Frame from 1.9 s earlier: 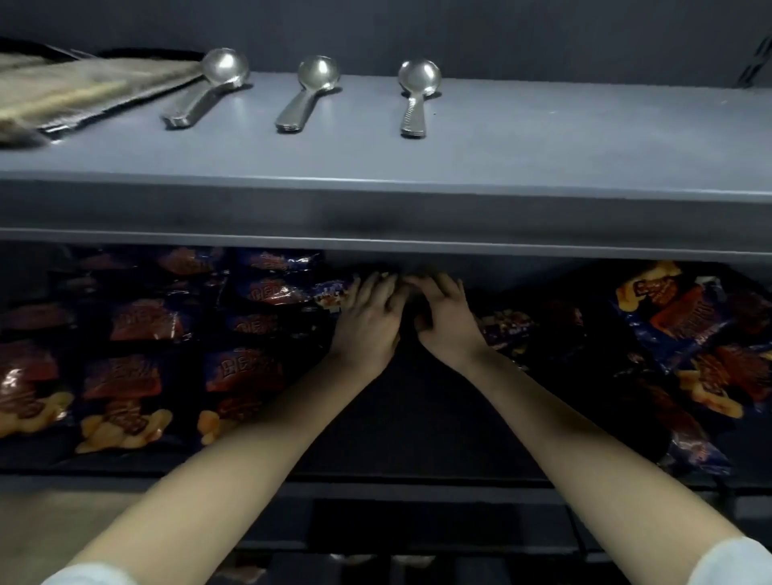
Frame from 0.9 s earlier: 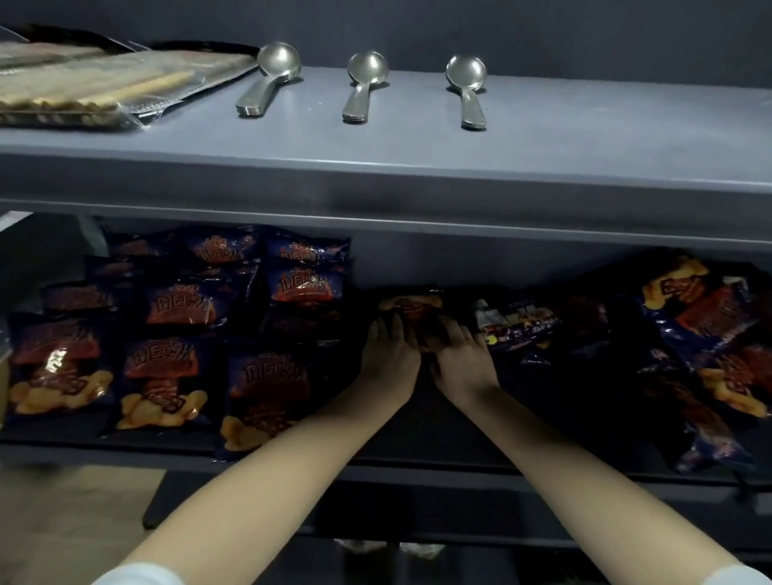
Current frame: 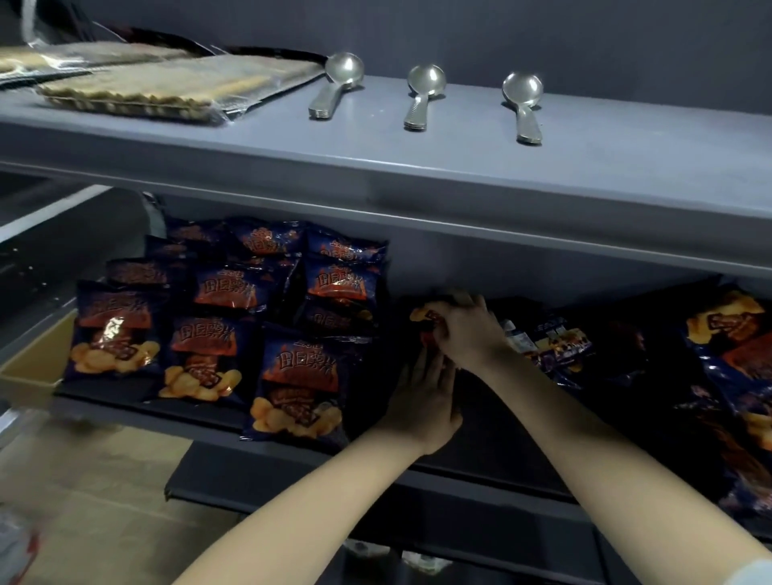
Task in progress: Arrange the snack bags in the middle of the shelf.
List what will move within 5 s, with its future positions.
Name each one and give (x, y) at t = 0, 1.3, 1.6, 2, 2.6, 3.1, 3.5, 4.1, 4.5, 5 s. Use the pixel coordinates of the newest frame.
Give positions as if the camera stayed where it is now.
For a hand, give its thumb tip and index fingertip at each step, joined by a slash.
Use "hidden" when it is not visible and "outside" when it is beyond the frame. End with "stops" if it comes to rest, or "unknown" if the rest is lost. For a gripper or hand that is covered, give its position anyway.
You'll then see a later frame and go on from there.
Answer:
dark blue chip bag: (429, 321) (454, 337) (486, 311) (455, 366) (444, 300) (425, 294) (417, 297) stops
dark blue chip bag: (302, 386) (302, 386) (302, 386) (302, 386) (302, 386) (302, 386) (302, 386) (308, 390) (316, 374) (299, 349)
left hand: (458, 402)/(450, 348) (470, 369)/(438, 330) (478, 321)/(468, 305) (450, 358)/(441, 324) (475, 397)/(459, 356) (460, 415)/(446, 373) (456, 413)/(440, 372) (318, 425)/(283, 375) (330, 430)/(325, 381) (307, 409)/(316, 361)
right hand: (432, 324)/(419, 299) (476, 326)/(463, 324) (537, 324)/(536, 321) (464, 389)/(466, 341) (441, 314)/(456, 289) (430, 302)/(456, 291) (437, 307)/(468, 286) (342, 354)/(376, 324) (341, 358)/(381, 308) (317, 356)/(352, 314)

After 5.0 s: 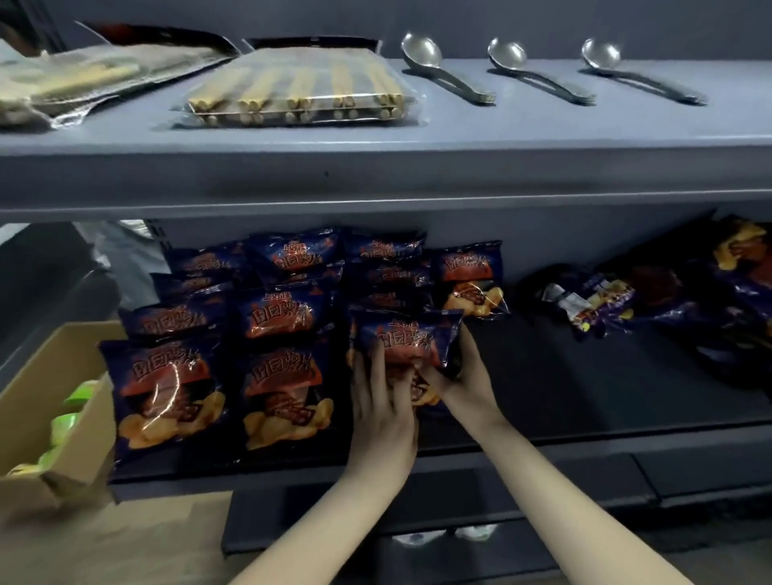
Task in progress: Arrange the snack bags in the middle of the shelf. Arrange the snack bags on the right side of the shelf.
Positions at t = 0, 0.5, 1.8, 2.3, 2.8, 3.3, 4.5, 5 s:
dark blue chip bag: (404, 358) (385, 363) (375, 361) stops
dark blue chip bag: (589, 300) (589, 300) (580, 304) (606, 291) (610, 308) (584, 327) (480, 303) (482, 306)
left hand: (403, 418)/(408, 367) (372, 458)/(399, 390) (570, 364)/(557, 316) (589, 349)/(569, 298) (623, 331)/(599, 273) (583, 333)/(570, 310) (489, 353)/(458, 303) (540, 374)/(530, 313)
right hand: (411, 362)/(436, 312) (400, 376)/(427, 330) (565, 350)/(563, 298) (610, 307)/(602, 293) (640, 263)/(630, 256) (625, 317)/(601, 290) (486, 312)/(490, 283) (555, 322)/(571, 301)

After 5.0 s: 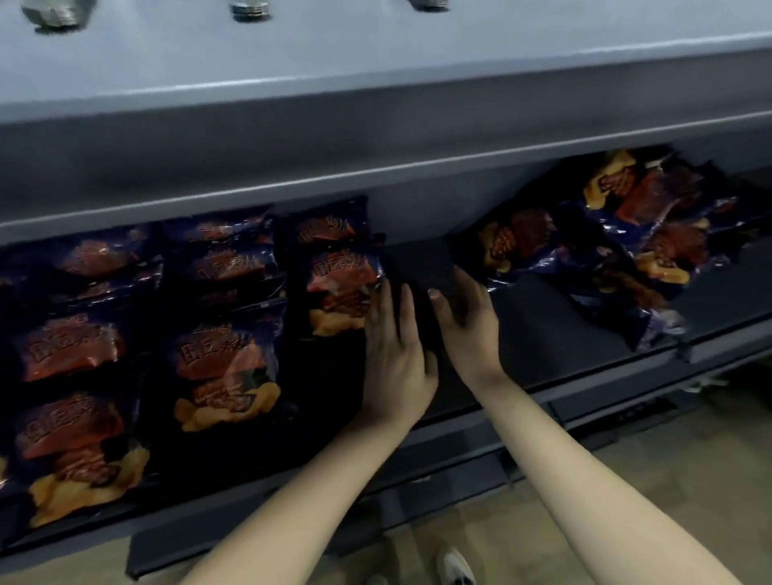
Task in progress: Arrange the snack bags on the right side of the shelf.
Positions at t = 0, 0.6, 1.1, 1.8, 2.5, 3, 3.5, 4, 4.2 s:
dark blue chip bag: (633, 304) (633, 304) (637, 321) (650, 338) (531, 285) (404, 322) (379, 330) (362, 311) (362, 312)
left hand: (422, 349)/(404, 285) (635, 338)/(672, 275) (623, 347)/(653, 304) (678, 312)/(632, 291) (546, 285)/(535, 268) (406, 353)/(385, 340) (396, 401)/(382, 353) (390, 373)/(360, 316) (397, 384)/(368, 332)
right hand: (433, 291)/(453, 263) (680, 285)/(681, 255) (657, 321)/(664, 289) (703, 343)/(682, 316) (626, 308)/(635, 277) (429, 344)/(426, 313) (380, 343)/(384, 315) (369, 322)/(382, 297) (377, 319)/(390, 289)

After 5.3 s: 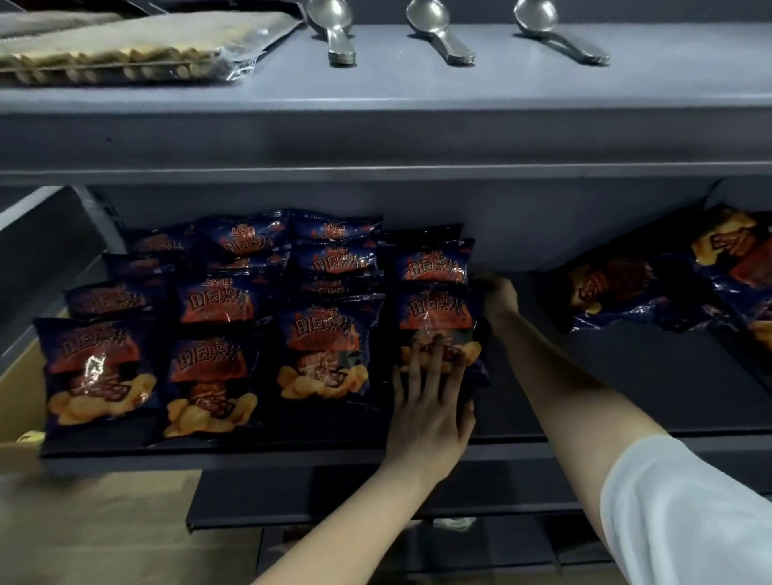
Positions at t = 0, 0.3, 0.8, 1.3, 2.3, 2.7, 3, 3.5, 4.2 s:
dark blue chip bag: (438, 328) (436, 327) (436, 326) (440, 305) stops
dark blue chip bag: (738, 251) (738, 251) (738, 251) (738, 251) (745, 255) (764, 233) (689, 240) (555, 327) (451, 364)
left hand: (466, 401)/(455, 355) (464, 403)/(451, 357) (471, 397)/(456, 347) (566, 371)/(545, 337) (724, 322)/(733, 263) (729, 284)/(751, 231) (645, 259)/(615, 206) (547, 360)/(521, 327) (440, 405)/(396, 373)
right hand: (473, 289)/(465, 284) (486, 295)/(468, 283) (478, 290)/(467, 289) (602, 267)/(584, 258) (744, 332)/(747, 290) outside (764, 245)/outside (621, 274)/(632, 226) (461, 400)/(473, 350)

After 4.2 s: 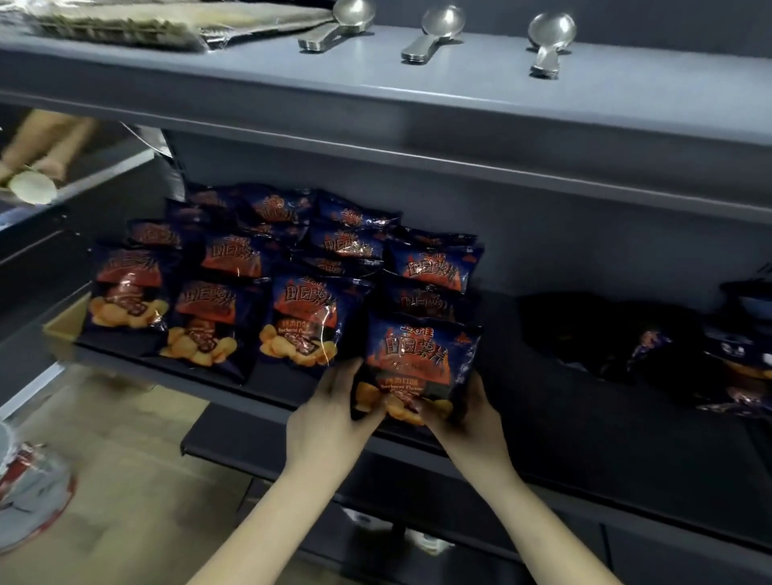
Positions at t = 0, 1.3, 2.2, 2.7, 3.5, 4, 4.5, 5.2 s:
dark blue chip bag: (414, 368) (391, 360) stops
dark blue chip bag: (608, 340) (608, 340) (609, 345) (613, 357) (586, 365) (670, 433) (638, 354) (554, 311)
left hand: (389, 402)/(358, 360) (434, 399)/(445, 348) (616, 400)/(648, 333) (610, 414)/(646, 358) (562, 335)/(557, 330) unknown
right hand: (413, 404)/(441, 361) (469, 393)/(513, 359) (672, 436)/(677, 382) (672, 450)/(668, 402) (659, 365)/(636, 360) outside/(695, 504) (698, 428)/(670, 382) (559, 336)/(566, 320)

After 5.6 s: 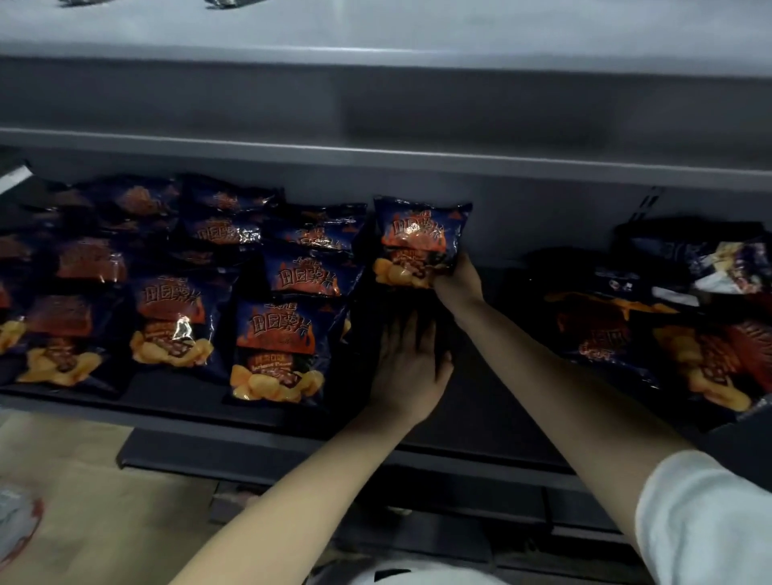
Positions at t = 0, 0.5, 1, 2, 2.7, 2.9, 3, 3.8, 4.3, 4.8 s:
dark blue chip bag: (721, 365) (721, 365) (721, 365) (719, 359) (758, 350) (689, 344) (652, 324) (433, 316) (425, 294) (417, 278)
left hand: (444, 349)/(427, 311) (448, 342)/(440, 307) (604, 363)/(602, 313) (706, 435)/(726, 372) outside/(731, 266) (715, 293)/(695, 293) (648, 279)/(649, 286) (418, 323)/(379, 266) (421, 358)/(396, 302) (426, 358)/(403, 314)
right hand: (432, 272)/(440, 251) (455, 268)/(477, 225) (653, 326)/(661, 278) outside outside outside outside (443, 333)/(459, 294) (433, 304)/(449, 270) (427, 287)/(452, 248)

